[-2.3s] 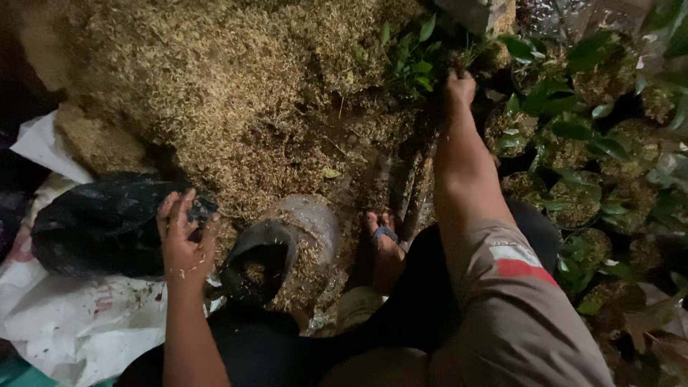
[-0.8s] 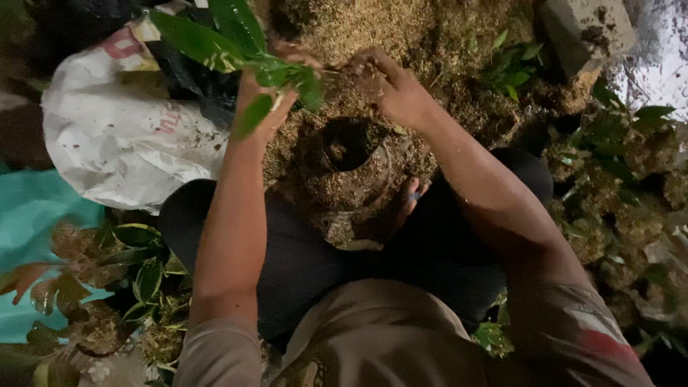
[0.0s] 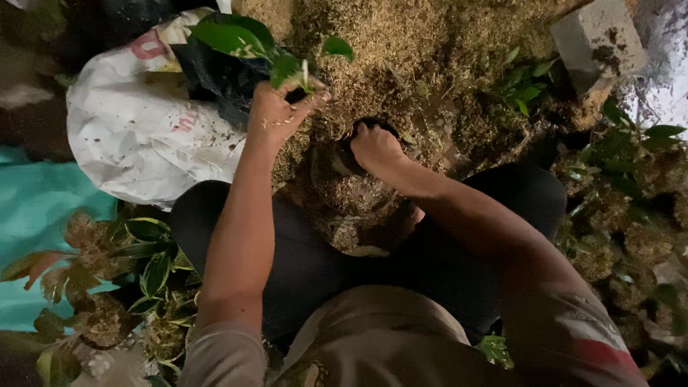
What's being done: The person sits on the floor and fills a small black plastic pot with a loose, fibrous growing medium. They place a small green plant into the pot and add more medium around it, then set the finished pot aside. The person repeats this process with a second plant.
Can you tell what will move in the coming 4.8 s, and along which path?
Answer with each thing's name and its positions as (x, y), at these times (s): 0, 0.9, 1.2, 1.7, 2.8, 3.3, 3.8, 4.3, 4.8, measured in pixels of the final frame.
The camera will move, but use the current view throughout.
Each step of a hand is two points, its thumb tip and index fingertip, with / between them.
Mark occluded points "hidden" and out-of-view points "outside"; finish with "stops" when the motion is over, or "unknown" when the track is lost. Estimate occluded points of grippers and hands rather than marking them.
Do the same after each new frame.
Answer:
small green leafy plant: (277, 62) (292, 80) (316, 88) (369, 143) (354, 142) (352, 134) (355, 140) (345, 145) (342, 144)
small black plastic pot: (368, 146) (369, 149) (369, 149) (383, 138) stops
left hand: (321, 97)/(319, 86) (347, 110)/(346, 99) (353, 118)/(336, 108) (369, 137)/(371, 136) (351, 164)/(356, 143) (361, 140)/(364, 130) (377, 136)/(379, 132) (353, 131)/(359, 135) (346, 129)/(357, 133)
right hand: (374, 155)/(370, 141) (424, 100)/(416, 76) (437, 93)/(433, 66) (432, 90)/(429, 62) (392, 117)/(400, 106) (440, 71)/(438, 63) (376, 115)/(381, 93) (375, 114)/(381, 75) (387, 115)/(385, 96)

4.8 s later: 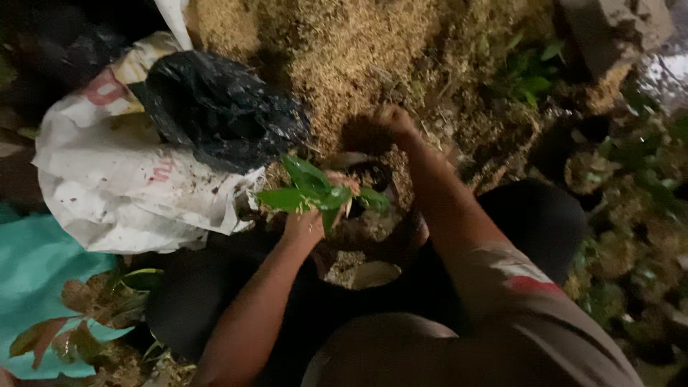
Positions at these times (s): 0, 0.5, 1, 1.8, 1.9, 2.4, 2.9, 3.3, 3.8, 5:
small green leafy plant: (320, 193) (331, 198) (333, 205) (317, 157) (319, 157) (319, 173) (321, 159) (324, 141) (334, 121) (344, 161)
left hand: (323, 176)/(336, 178) (330, 181)/(339, 176) (341, 192)/(341, 185) (336, 166)/(324, 160) (336, 169)/(324, 159) (310, 162)/(328, 162) (310, 152)/(326, 151) (349, 153)/(342, 149) (353, 149)/(346, 132) (321, 174)/(325, 152)
right hand: (375, 124)/(372, 102) (416, 144)/(396, 113) (355, 178)/(332, 136) (392, 155)/(402, 125) (386, 154)/(404, 128) (366, 146)/(366, 112) (391, 120)/(393, 109) (429, 123)/(409, 115) (375, 210)/(359, 193) (393, 175)/(386, 160)

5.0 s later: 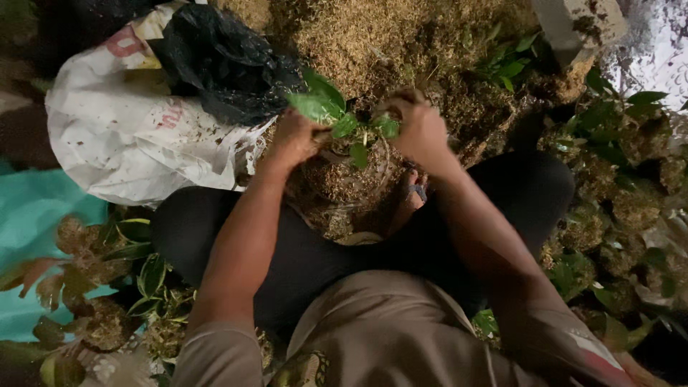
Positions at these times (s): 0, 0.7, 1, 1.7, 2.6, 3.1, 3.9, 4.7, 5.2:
small green leafy plant: (342, 118) (341, 119) (336, 128) (336, 128) (336, 116) (340, 114) (339, 132) (357, 134) (364, 146)
small black plastic pot: (355, 138) (350, 140) (345, 145) (346, 137) (351, 127) (352, 130) (344, 121) (357, 130) (359, 131)
left hand: (320, 130)/(324, 109) (319, 140)/(307, 148) (329, 144)/(331, 147) (333, 142)/(321, 102) (326, 118)/(310, 86) (329, 120)/(316, 113) (341, 136)/(330, 135) (343, 115)/(335, 101) (337, 119)/(336, 122)
right hand: (388, 125)/(382, 112) (373, 129)/(382, 115) (369, 134)/(372, 102) (394, 116)/(363, 105) (378, 117)/(372, 95) (379, 127)/(393, 120) (354, 109)/(353, 99) (388, 125)/(382, 117) (376, 132)/(386, 132)

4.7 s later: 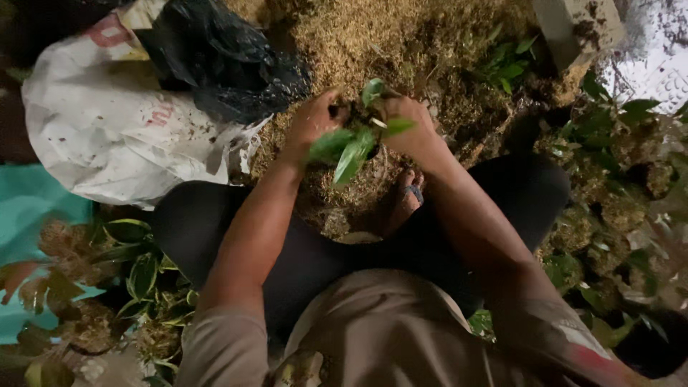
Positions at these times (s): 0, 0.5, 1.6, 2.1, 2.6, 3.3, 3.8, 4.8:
small green leafy plant: (359, 133) (365, 145) (367, 110) (361, 113) (352, 105) (355, 106) (357, 112) (353, 136)
small black plastic pot: (359, 129) (361, 130) (349, 132) (346, 129) (348, 130) (350, 131) (347, 132) (343, 119)
left hand: (345, 113)/(337, 98) (339, 117)/(337, 120) (349, 154)/(341, 166) (331, 129)/(317, 131) (336, 135)/(332, 142) (290, 109)/(264, 98) (325, 130)/(308, 136) (317, 120)/(319, 108)
right hand: (390, 124)/(385, 116) (379, 131)/(388, 131) (361, 124)/(367, 95) (385, 112)/(368, 101) (367, 127)/(366, 94) (380, 120)/(388, 111) (370, 126)/(375, 119) (336, 92)/(348, 43)

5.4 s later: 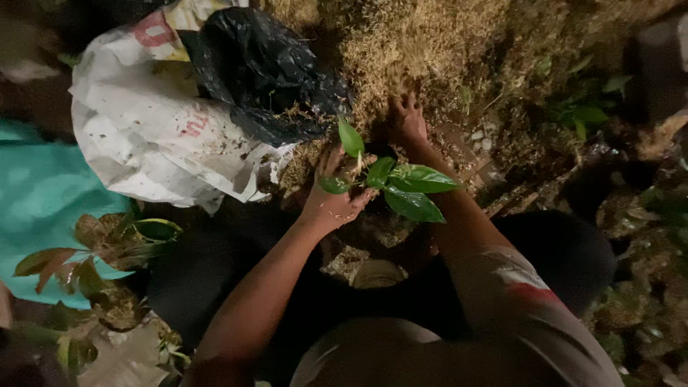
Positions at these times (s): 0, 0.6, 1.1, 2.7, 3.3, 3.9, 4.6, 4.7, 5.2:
small green leafy plant: (384, 177) (371, 191) (360, 215) (372, 201) (382, 168) (373, 171) stops
left hand: (375, 189)/(372, 156) (363, 181)/(371, 158) (360, 190)/(351, 146) (349, 172)/(344, 142) (350, 160)/(332, 170) (320, 136)/(334, 143) (370, 189)/(377, 160) (369, 182)/(374, 145) (346, 148)/(355, 138)
right hand: (381, 128)/(391, 98) (435, 96)/(414, 85) (392, 151)/(390, 113) (389, 184)/(392, 158) (407, 161)/(404, 147) (432, 148)/(439, 141) (393, 158)/(390, 142) (394, 162)/(390, 146) (410, 141)/(404, 103)

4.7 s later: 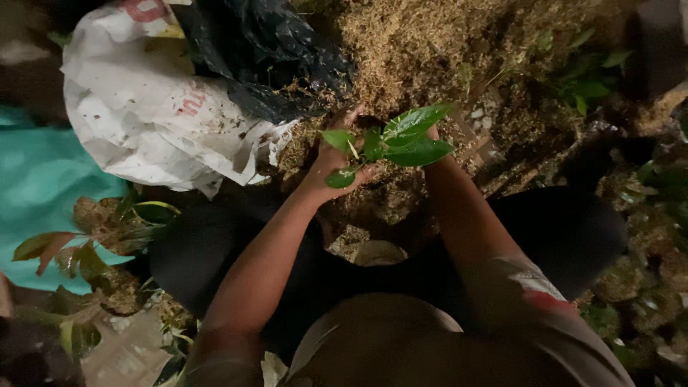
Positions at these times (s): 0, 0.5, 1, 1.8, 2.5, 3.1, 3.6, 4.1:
small green leafy plant: (380, 143) (380, 143) (350, 154) (381, 138) (667, 209) (541, 271) (544, 218) (534, 222)
small black plastic pot: (378, 148) (374, 150) (367, 160) (371, 153) (657, 247) (498, 251) (508, 207) (510, 205)
left hand: (371, 165)/(376, 126) (346, 130)/(356, 120) (353, 154)/(359, 135) (337, 129)/(335, 131) (366, 138)/(353, 100) (366, 138)/(360, 110) (362, 137)/(357, 121) (369, 137)/(364, 122)
right hand: (396, 146)/(391, 129) (413, 121)/(407, 82) (380, 148)/(362, 141) (407, 158)/(400, 155) outside/(679, 245) (473, 259)/(479, 270) (510, 230)/(500, 225) (509, 239)/(512, 239)

